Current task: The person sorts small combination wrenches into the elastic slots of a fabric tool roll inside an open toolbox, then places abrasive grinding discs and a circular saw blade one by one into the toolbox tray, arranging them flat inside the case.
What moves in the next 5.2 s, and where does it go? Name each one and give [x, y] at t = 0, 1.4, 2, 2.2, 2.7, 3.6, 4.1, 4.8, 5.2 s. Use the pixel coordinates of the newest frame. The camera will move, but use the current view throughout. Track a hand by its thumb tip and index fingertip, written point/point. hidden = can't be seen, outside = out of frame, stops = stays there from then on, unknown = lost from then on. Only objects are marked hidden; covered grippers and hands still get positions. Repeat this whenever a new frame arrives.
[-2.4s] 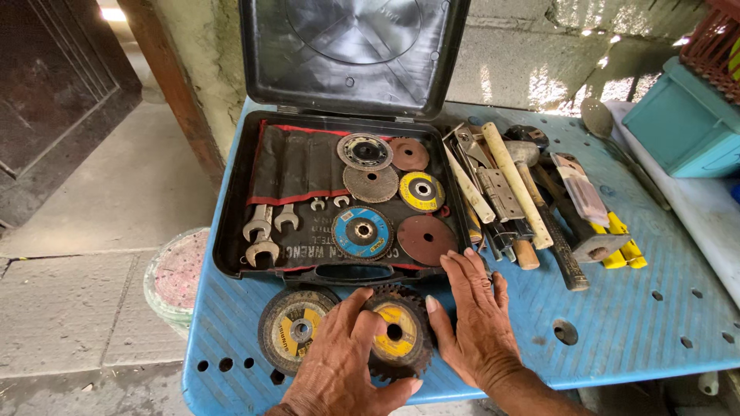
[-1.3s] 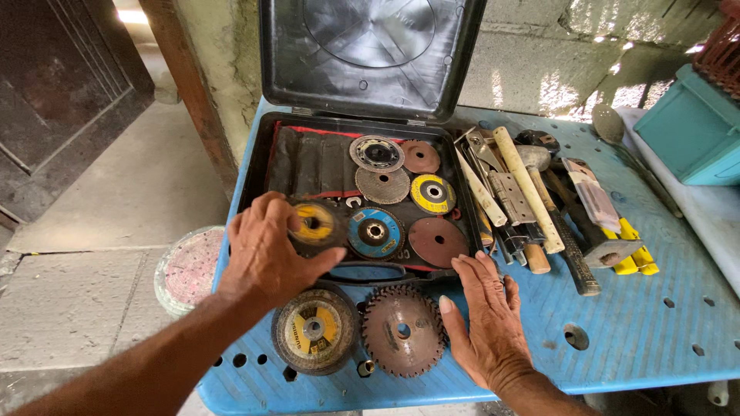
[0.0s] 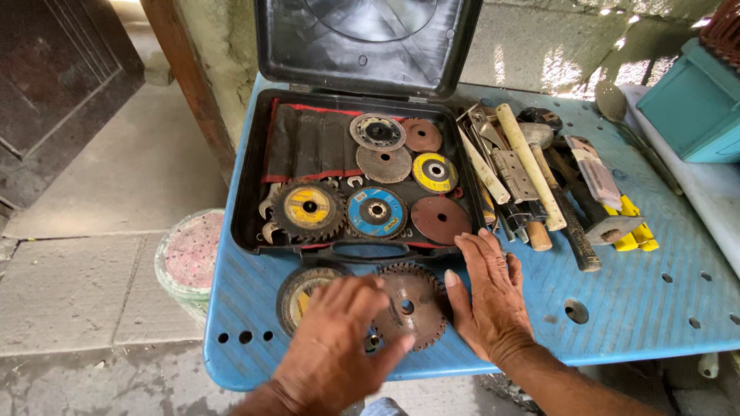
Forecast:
dark brown toothed saw blade: [407, 306] [410, 308] [410, 313] [410, 314] [412, 313] [339, 207] [320, 172] [316, 153] [319, 150]
left hand: [405, 342]/[380, 299] [425, 363]/[396, 295] [420, 366]/[398, 300] [419, 365]/[397, 300] [416, 365]/[397, 302] [358, 246]/[325, 200] [344, 203]/[309, 169] [339, 179]/[306, 150] [343, 177]/[308, 148]

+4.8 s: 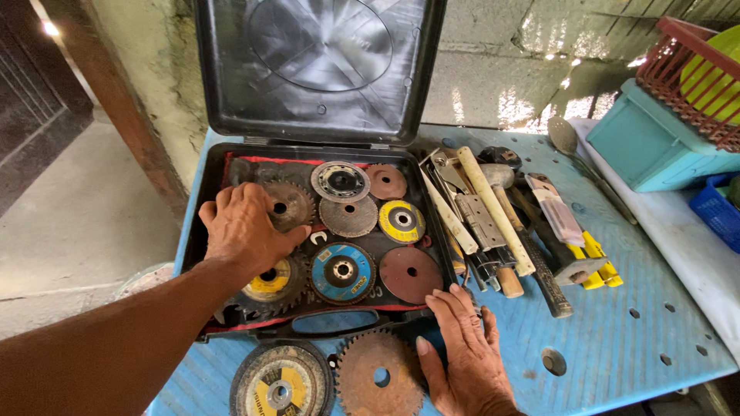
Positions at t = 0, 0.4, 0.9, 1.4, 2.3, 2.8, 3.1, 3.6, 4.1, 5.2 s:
rusty orange toothed saw blade: [380, 377] [380, 377] [380, 377] [380, 377] [380, 377] [380, 377] [389, 388] [376, 411] [334, 323] [277, 195]
left hand: [306, 234]/[268, 205] [310, 231]/[271, 201] [315, 233]/[270, 200] [338, 265]/[306, 225] outside/[355, 361] outside/[371, 357] outside/[373, 379] outside/[344, 413] [357, 381]/[298, 339] [307, 223]/[260, 204]

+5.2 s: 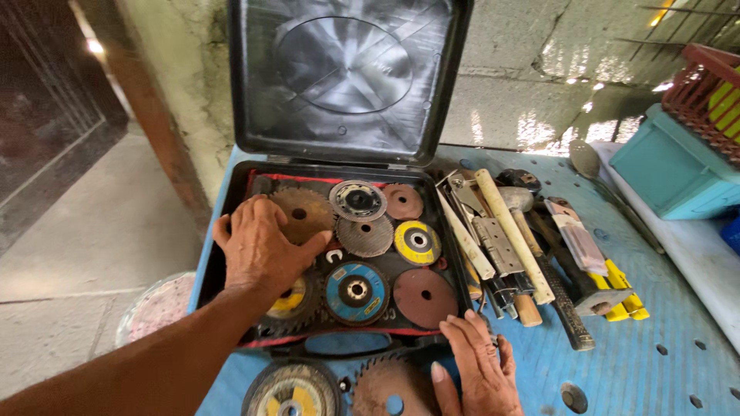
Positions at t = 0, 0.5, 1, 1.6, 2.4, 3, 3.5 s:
rusty orange toothed saw blade: [298, 214] [304, 200] stops
left hand: [325, 242]/[281, 221] [328, 222]/[289, 199] [332, 221]/[282, 183] [345, 269]/[310, 237] [334, 309]/[306, 278] outside/[379, 381] outside/[385, 387]

